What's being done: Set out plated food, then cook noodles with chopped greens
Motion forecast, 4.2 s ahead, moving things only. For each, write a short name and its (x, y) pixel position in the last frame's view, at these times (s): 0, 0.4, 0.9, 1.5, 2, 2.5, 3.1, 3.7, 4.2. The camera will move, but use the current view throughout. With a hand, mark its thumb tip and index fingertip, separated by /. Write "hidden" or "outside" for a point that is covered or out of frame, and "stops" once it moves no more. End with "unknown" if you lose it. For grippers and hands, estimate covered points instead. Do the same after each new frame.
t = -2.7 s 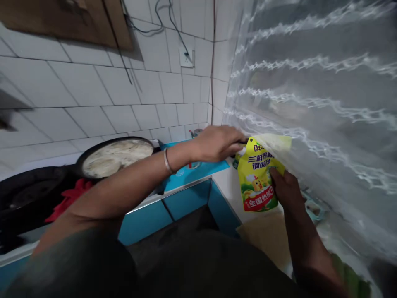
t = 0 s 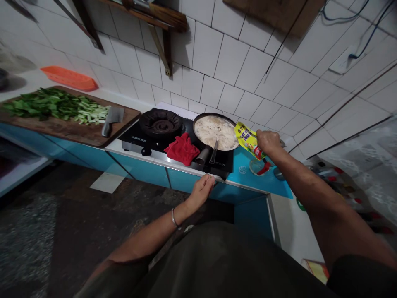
left hand: (214, 176)/(212, 187) (228, 171)/(225, 180) (237, 145)/(241, 150) (235, 146)/(240, 150) (238, 143)/(242, 147) unknown
right hand: (260, 136)/(259, 135) (258, 138)/(257, 136) (253, 137)/(254, 137) (250, 138)/(252, 139) (250, 140)/(252, 137) (249, 133)/(255, 133) (251, 132)/(253, 132) (242, 134)/(249, 134) (247, 126)/(251, 123)

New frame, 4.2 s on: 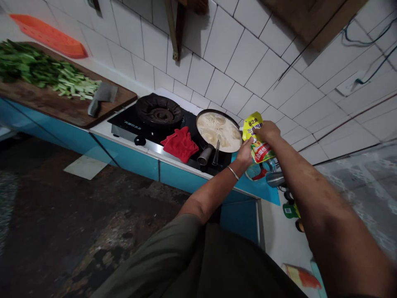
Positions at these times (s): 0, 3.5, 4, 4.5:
yellow seasoning pouch: (256, 139) (266, 149) (304, 179) (358, 236)
left hand: (253, 135)/(255, 135) (257, 135)/(255, 141) (312, 151)/(298, 158) (375, 215)/(366, 201)
right hand: (254, 131)/(258, 129) (269, 140)/(269, 140) (309, 170)/(304, 167) (363, 225)/(353, 216)

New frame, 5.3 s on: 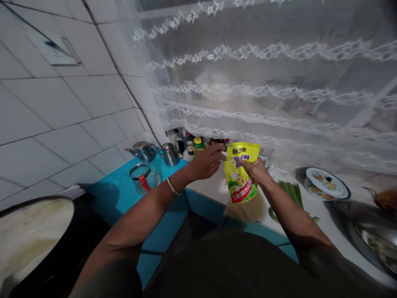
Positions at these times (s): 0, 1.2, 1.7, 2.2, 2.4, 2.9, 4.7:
white lace curtain: (273, 79) (276, 82) (184, 109) stops
left hand: (223, 161)/(223, 157) (208, 116)/(217, 117) (181, 237)/(180, 242) outside outside unknown

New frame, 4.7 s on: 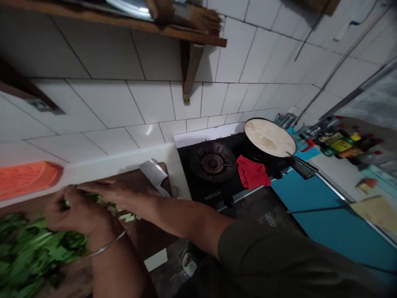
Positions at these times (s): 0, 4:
handful of chopped greens: (69, 242) (104, 222)
left hand: (76, 185)/(79, 171) (111, 224)/(82, 237)
right hand: (91, 188)/(72, 185) (91, 222)/(76, 208)

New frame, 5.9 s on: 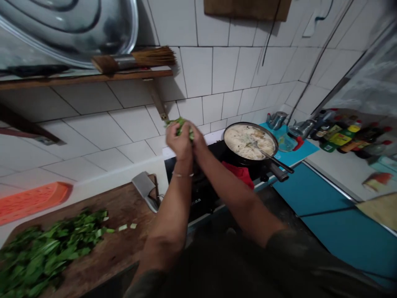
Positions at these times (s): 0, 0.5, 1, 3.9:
metal ladle: (272, 158) (272, 158) (272, 158) (266, 143)
handful of chopped greens: (182, 128) (256, 125) (252, 145) (252, 145)
left hand: (184, 123)/(182, 124) (256, 116)/(257, 117) (260, 113)/(259, 116) unknown

